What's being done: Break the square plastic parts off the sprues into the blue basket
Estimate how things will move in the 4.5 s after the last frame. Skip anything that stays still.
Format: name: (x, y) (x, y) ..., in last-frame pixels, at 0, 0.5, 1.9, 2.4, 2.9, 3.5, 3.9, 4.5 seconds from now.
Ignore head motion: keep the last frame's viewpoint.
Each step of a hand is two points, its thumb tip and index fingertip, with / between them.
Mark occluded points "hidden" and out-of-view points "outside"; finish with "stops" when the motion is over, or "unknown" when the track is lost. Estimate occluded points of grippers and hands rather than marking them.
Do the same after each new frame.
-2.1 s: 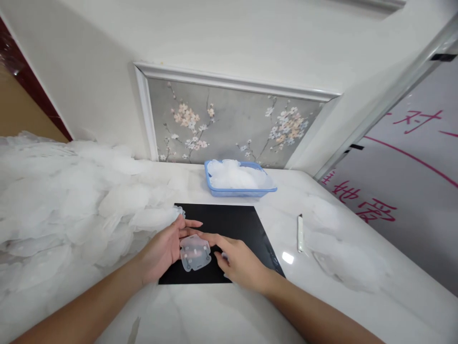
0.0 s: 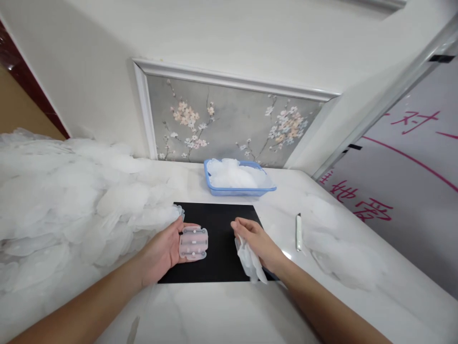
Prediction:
bunch of translucent plastic parts: (250, 260) (231, 268) hidden hidden (261, 278) (243, 281) (244, 276) (234, 277)
translucent square plastic part: hidden hidden hidden hidden (193, 232) (197, 242) (200, 240) (202, 237)
left hand: (186, 216)/(199, 227) (186, 214)/(204, 229) (187, 215)/(202, 224) (161, 216)/(160, 210) (188, 218)/(183, 228) (195, 223)/(195, 229) (186, 213)/(200, 221) (178, 209)/(200, 217)
right hand: (229, 224)/(240, 235) (218, 255)/(206, 237) (216, 252)/(213, 256) (336, 227)/(332, 227) (227, 242)/(221, 227) (212, 242)/(209, 233) (216, 236)/(215, 230) (217, 248)/(213, 224)

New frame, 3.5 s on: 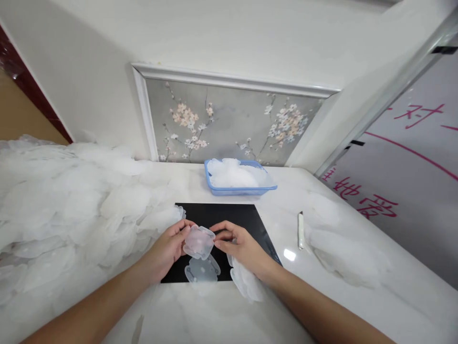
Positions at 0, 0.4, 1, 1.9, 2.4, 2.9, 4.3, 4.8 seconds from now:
bunch of translucent plastic parts: (245, 280) (246, 275) (236, 276) (252, 275) (261, 264) (252, 272) (230, 260) (241, 274)
translucent square plastic part: (199, 242) (202, 239) (204, 237) (216, 235) (221, 233) (240, 241) hidden hidden
translucent square plastic part: (203, 270) (203, 270) (203, 270) (203, 270) (205, 265) (198, 247) (203, 249) (194, 234)
left hand: (196, 223)/(197, 229) (187, 214)/(201, 221) (180, 210)/(202, 217) (205, 247)/(208, 224) (202, 270)/(199, 263) (198, 243)/(200, 224) (183, 261)/(204, 220) (182, 232)/(194, 225)
right hand: (213, 242)/(210, 232) (217, 236)/(217, 230) (219, 248)/(215, 224) (224, 231)/(229, 236) (231, 227)/(230, 226) (228, 237)/(238, 239) (219, 258)/(203, 238) (220, 246)/(211, 236)

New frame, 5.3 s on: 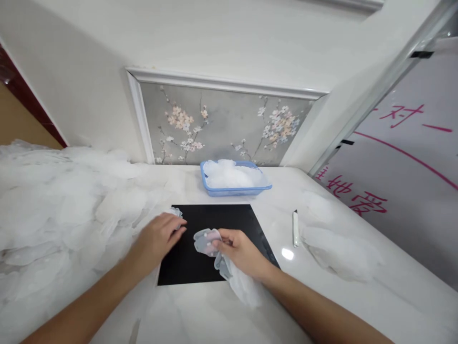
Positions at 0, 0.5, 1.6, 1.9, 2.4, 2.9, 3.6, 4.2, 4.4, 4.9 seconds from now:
bunch of translucent plastic parts: (240, 280) (252, 267) (246, 255) (234, 264) (238, 270) (244, 278) (251, 271) (252, 272) (249, 269) (229, 264)
translucent square plastic part: hidden (166, 221) (193, 248) (194, 247) (195, 256) (212, 246) (212, 242) (213, 243) (213, 240) hidden
translucent square plastic part: hidden hidden hidden hidden hidden hidden (174, 220) (184, 247) (185, 245) (193, 245)
left hand: (182, 231)/(186, 228) (154, 221)/(160, 216) (191, 227)/(201, 229) (184, 220)/(201, 227) (200, 240)/(205, 233) (180, 235)/(190, 217) (176, 222)/(181, 223) (188, 224)/(193, 231) (184, 222)/(193, 230) (181, 215)/(200, 227)
right hand: (210, 242)/(204, 244) (219, 240)/(209, 232) (225, 224)/(237, 236) (219, 246)/(212, 238) (212, 256)/(201, 251) (213, 244)/(222, 249) (220, 247)/(209, 238) (218, 250)/(209, 240) (221, 243)/(215, 240) (212, 260)/(207, 228)

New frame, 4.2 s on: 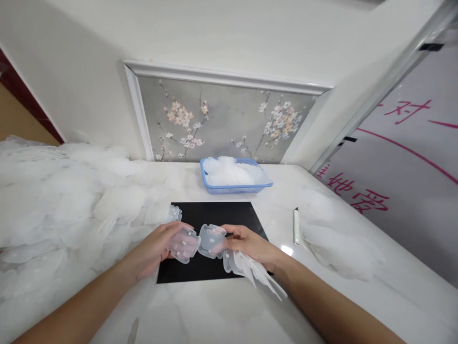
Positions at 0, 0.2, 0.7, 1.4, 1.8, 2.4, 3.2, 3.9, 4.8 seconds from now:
bunch of translucent plastic parts: (252, 269) (249, 267) (228, 261) (245, 284) (259, 280) (259, 276) stops
translucent square plastic part: (183, 245) (184, 243) (192, 243) (206, 244) (206, 247) (207, 243) (207, 244) (207, 246) (208, 250)
translucent square plastic part: hidden hidden hidden hidden (172, 217) (179, 227) (188, 263) stops
left hand: (187, 222)/(193, 229) (183, 219)/(193, 228) (180, 212)/(199, 225) (190, 222)/(200, 227) (176, 228)/(177, 221) (183, 229)/(187, 229) (197, 233)/(197, 250) (196, 232)/(195, 253) (198, 236)/(199, 253)
right hand: (218, 248)/(209, 238) (220, 241)/(215, 238) (212, 258)/(207, 225) (213, 245)/(211, 260) (217, 245)/(216, 249) (218, 239)/(220, 250) (218, 240)/(223, 250) (219, 236)/(232, 256) (219, 242)/(214, 245)

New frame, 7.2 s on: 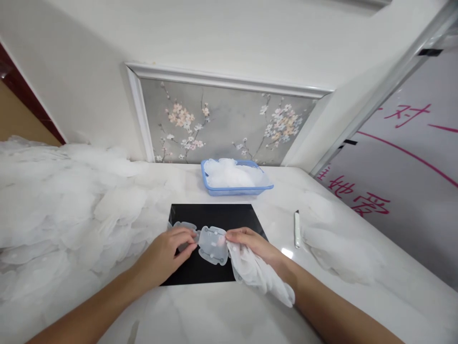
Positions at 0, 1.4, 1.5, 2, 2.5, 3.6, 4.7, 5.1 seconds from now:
bunch of translucent plastic parts: (259, 272) (245, 282) (251, 278) (254, 274) (253, 276) (261, 277) (260, 272) (245, 175)
translucent square plastic part: (185, 232) (185, 232) (185, 238) (184, 235) (190, 238) (214, 244) (214, 242) hidden
translucent square plastic part: hidden hidden hidden hidden hidden (165, 229) (189, 236) (193, 241)
left hand: (197, 244)/(199, 252) (193, 228)/(204, 230) (194, 235)/(200, 232) (181, 252)/(194, 228) (188, 225)/(184, 234) (164, 231)/(163, 236) (181, 241)/(182, 251) (194, 236)/(193, 231)
right hand: (224, 235)/(227, 246) (217, 245)/(212, 254) (219, 241)/(213, 252) (223, 238)/(223, 252) (221, 245)/(226, 237) (225, 234)/(226, 244) (225, 233)/(224, 245) (220, 165)/(228, 173)

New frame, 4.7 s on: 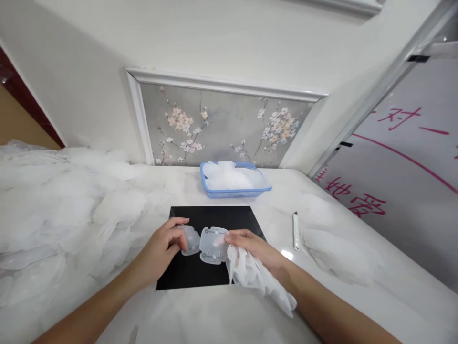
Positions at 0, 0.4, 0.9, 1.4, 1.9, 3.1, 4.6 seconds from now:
bunch of translucent plastic parts: (259, 275) (244, 178) (234, 181) stops
translucent square plastic part: (188, 240) (192, 245) (190, 240) (199, 252) (208, 250) (215, 237) (216, 233)
translucent square plastic part: hidden hidden hidden hidden (174, 243) (185, 240) (184, 237)
left hand: (181, 245)/(181, 255) (194, 240)/(192, 234) (183, 227)/(188, 220) (183, 240)/(189, 226) (180, 228)/(171, 240) (182, 233)/(190, 221) (172, 248)/(188, 217)
right hand: (224, 236)/(223, 249) (219, 168)/(227, 176) (217, 161)/(214, 160) (200, 248)/(202, 246) (216, 238)/(209, 236) (229, 244)/(215, 221) (220, 231)/(225, 236)

